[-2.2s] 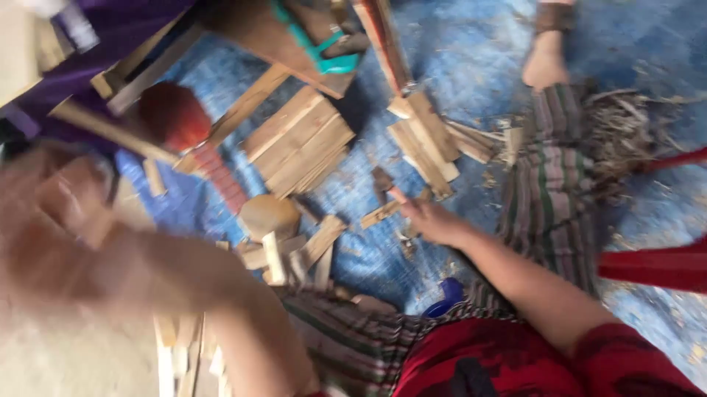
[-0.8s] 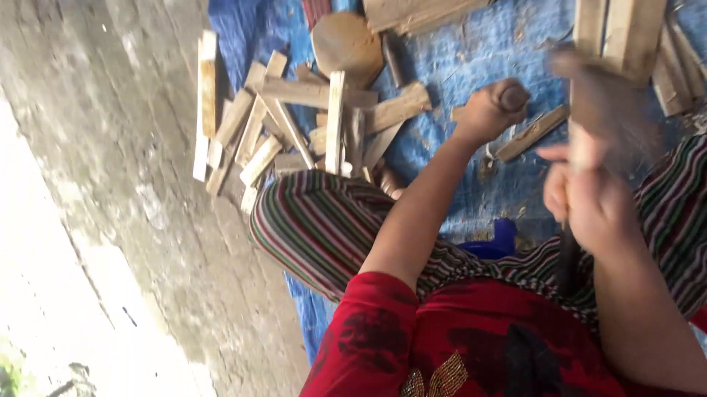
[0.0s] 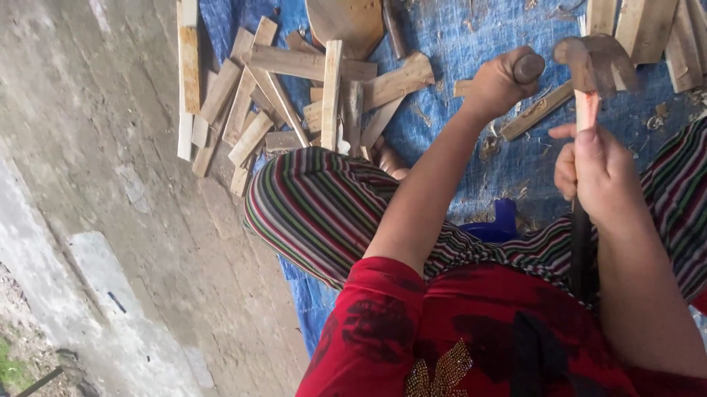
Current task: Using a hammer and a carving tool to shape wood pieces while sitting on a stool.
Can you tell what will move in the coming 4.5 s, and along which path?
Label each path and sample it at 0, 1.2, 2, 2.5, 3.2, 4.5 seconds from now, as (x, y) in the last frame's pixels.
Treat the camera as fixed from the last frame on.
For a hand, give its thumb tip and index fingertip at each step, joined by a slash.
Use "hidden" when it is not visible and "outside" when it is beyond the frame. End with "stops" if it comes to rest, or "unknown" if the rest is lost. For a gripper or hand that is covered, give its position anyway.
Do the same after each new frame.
claw hammer with black grip: (585, 154) (599, 153) (534, 152) (531, 158) (537, 153) (567, 154)
wooden-handled chisel: (521, 72) (520, 70) (511, 64) (446, 67) (507, 56) (511, 67)
left hand: (538, 83)/(537, 69) (532, 83)/(532, 76) (531, 73)/(524, 61) (446, 55)/(443, 44) (522, 69)/(517, 50) (520, 78)/(513, 59)
right hand: (583, 128)/(555, 135) (583, 151)/(559, 143) (528, 102)/(515, 127) (524, 110)/(510, 133) (529, 105)/(517, 124) (564, 117)/(536, 127)

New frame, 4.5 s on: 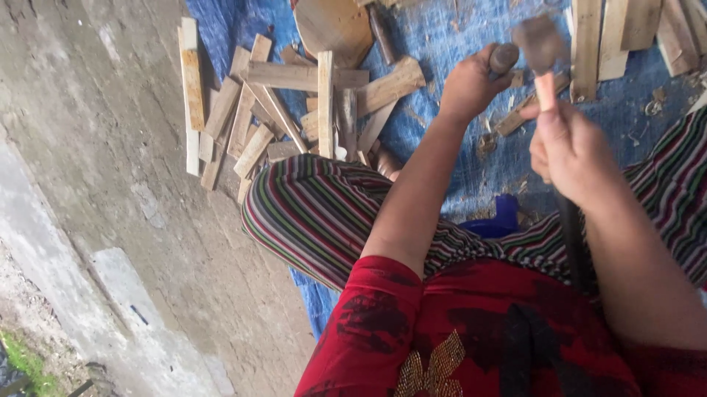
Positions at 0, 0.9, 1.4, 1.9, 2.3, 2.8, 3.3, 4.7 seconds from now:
claw hammer with black grip: (556, 143) (629, 174) (552, 138) (538, 139) (525, 150) (644, 171) (616, 148) (546, 146)
left hand: (510, 72)/(501, 55) (509, 73)/(504, 51) (508, 78)/(502, 60) (519, 78)/(508, 42) (517, 75)/(505, 55) (516, 74)/(507, 48) (514, 80)/(512, 54) (507, 80)/(506, 68)
right hand: (547, 107)/(523, 119) (608, 164)/(579, 118) (532, 108)/(517, 119) (525, 107)/(516, 123) (512, 111)/(498, 131) (646, 180)/(587, 116) (605, 142)/(558, 126) (534, 126)/(518, 136)

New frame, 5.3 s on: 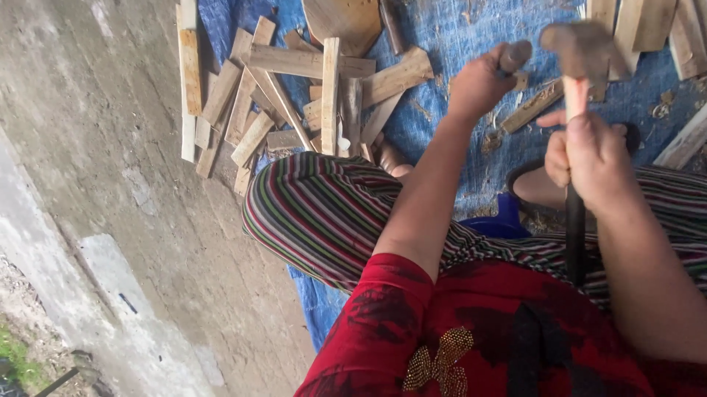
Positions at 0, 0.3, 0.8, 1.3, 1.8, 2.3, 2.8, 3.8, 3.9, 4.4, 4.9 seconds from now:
claw hammer with black grip: (577, 143) (593, 147) (588, 154) (585, 155) (547, 157) (519, 147) (522, 149) (526, 147) stops
wooden-handled chisel: (510, 62) (455, 39) (465, 47) (460, 53) (495, 58) (476, 69) (432, 94) (470, 51) (471, 50) (482, 55) (492, 57)
short notched wood strip: (510, 83) (536, 72) (540, 55) (547, 79) (536, 83) (519, 89) (491, 98) stops
left hand: (512, 82)/(511, 61) (454, 23)/(449, 20) (449, 26)/(472, 31) (456, 31)/(450, 35) (518, 63)/(505, 54) (498, 78)/(493, 67) (414, 91)/(405, 78) (490, 53)/(485, 42) (494, 49)/(485, 38) (505, 54)/(497, 42) (506, 66)/(501, 40)
right hand: (570, 118)/(540, 133) (599, 103)/(569, 120) (586, 111)/(565, 125) (576, 114)/(561, 124) (528, 123)/(523, 128) (505, 105)/(504, 123) (505, 108)/(504, 125) (511, 106)/(507, 125) stops

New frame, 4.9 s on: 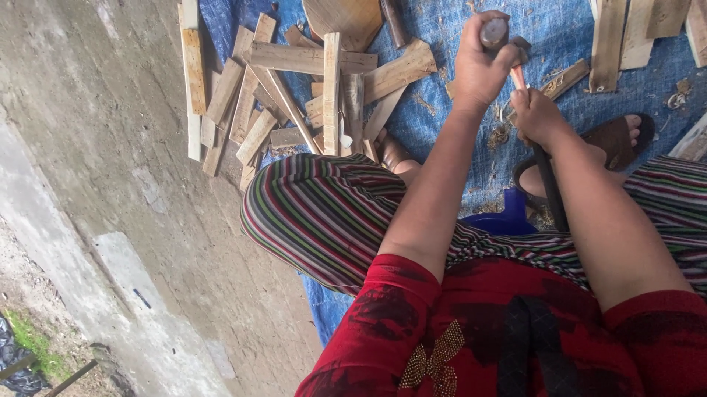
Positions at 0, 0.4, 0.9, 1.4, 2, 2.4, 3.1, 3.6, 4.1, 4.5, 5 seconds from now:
claw hammer with black grip: (534, 130) (536, 133) (678, 126) (608, 137) (605, 134) (601, 137) (667, 159) (580, 137) (613, 122) (616, 125) (578, 152)
wooden-handled chisel: (494, 39) (512, 54) (526, 56) (519, 52) (512, 34) (511, 36) (509, 43) (498, 39) (494, 47) (457, 56) (494, 47)
short notched wood strip: (458, 86) (458, 86) (458, 86) (458, 86) hidden hidden hidden hidden (510, 69) (531, 79) (531, 79)
left hand: (509, 48)/(503, 21) (528, 64)/(526, 40) (532, 72)/(535, 39) (530, 66)/(528, 32) (525, 52)/(522, 23) (523, 53)/(519, 26) (521, 53)/(511, 30) (506, 55)/(497, 31) (518, 54)/(494, 46) (466, 50)/(460, 46) (521, 55)/(500, 48)
right hand: (515, 88)/(513, 107) (519, 86)/(513, 106) (675, 106)/(622, 83) (610, 102)/(577, 112) (595, 101)/(576, 107) (586, 107)/(571, 110) (658, 151)/(608, 125) (575, 99)/(550, 115) (617, 82)/(587, 94) (613, 96)/(586, 94) (553, 115)/(549, 125)

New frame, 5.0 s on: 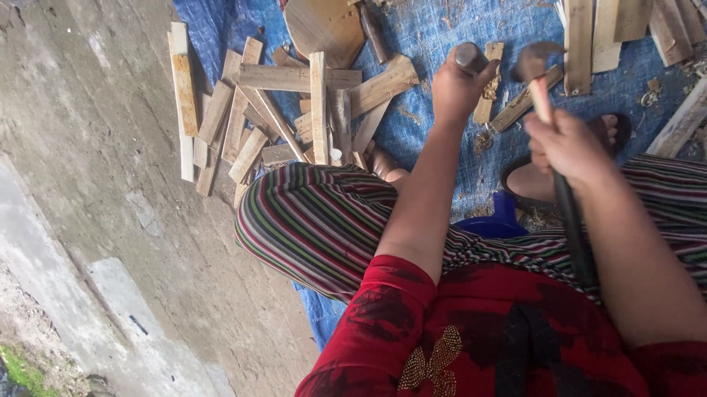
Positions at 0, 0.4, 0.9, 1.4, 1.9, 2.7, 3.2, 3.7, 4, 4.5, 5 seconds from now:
claw hammer with black grip: (555, 154) (511, 172) (509, 172) (512, 171) (511, 172) (511, 173) (514, 173) (594, 164) (683, 132) (673, 129) (602, 143)
wooden-handled chisel: (470, 60) (467, 61) (529, 53) (534, 29) (526, 43) (530, 46) (531, 47) (530, 47) (537, 50) (538, 58) (447, 34)
left hand: (495, 65)/(475, 60) (493, 65)/(475, 62) (532, 69)/(526, 61) (530, 58)/(531, 48) (525, 70)/(530, 35) (527, 72)/(532, 45) (526, 74)/(539, 47) (524, 72)/(534, 52) (530, 73)/(535, 57) (528, 79)/(536, 62) (462, 41)/(441, 49)
right hand: (528, 120)/(525, 129) (481, 144)/(494, 137) (482, 151)/(492, 132) (484, 150)/(490, 135) (482, 150)/(488, 140) (483, 150)/(488, 140) (485, 152)/(491, 140) (561, 148)/(556, 138) (636, 126)/(626, 105) (621, 140)/(611, 125) (580, 118)/(584, 111)

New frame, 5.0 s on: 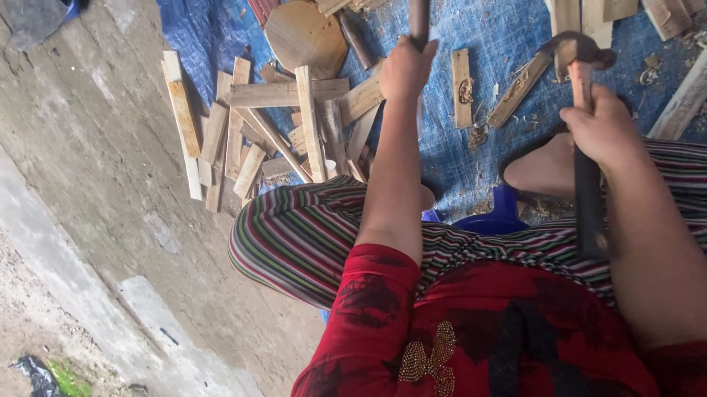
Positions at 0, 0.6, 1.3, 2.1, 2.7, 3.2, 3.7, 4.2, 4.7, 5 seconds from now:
claw hammer with black grip: (585, 135) (546, 120) (526, 122) (526, 122) (526, 122) (526, 122) (526, 122) (526, 122) (532, 114) (532, 116)
wooden-handled chisel: (419, 39) (429, 87) (430, 92) (430, 92) (430, 92) (430, 89) (430, 86) (435, 77) (472, 38) (465, 49)
short notched wood strip: (462, 88) (462, 88) (511, 57) (593, 41) (520, 64) (491, 79) (523, 85) (484, 84) stops
left hand: (439, 40)/(422, 49) (452, 98)/(437, 89) (500, 96)/(510, 83) (555, 68)/(550, 32) (535, 36)/(521, 31) (453, 32)/(467, 22) (438, 95)/(425, 88) (436, 85)/(427, 85) (489, 54)/(473, 37) (490, 58)/(471, 51)
right hand: (567, 106)/(572, 99) (538, 105)/(588, 67) (529, 69)/(530, 75) (559, 44)/(571, 42) (512, 85)/(539, 74) (496, 121)/(507, 63) (535, 77)/(540, 77) (526, 77)/(544, 59) (532, 97)/(570, 73) (532, 99)/(593, 62)

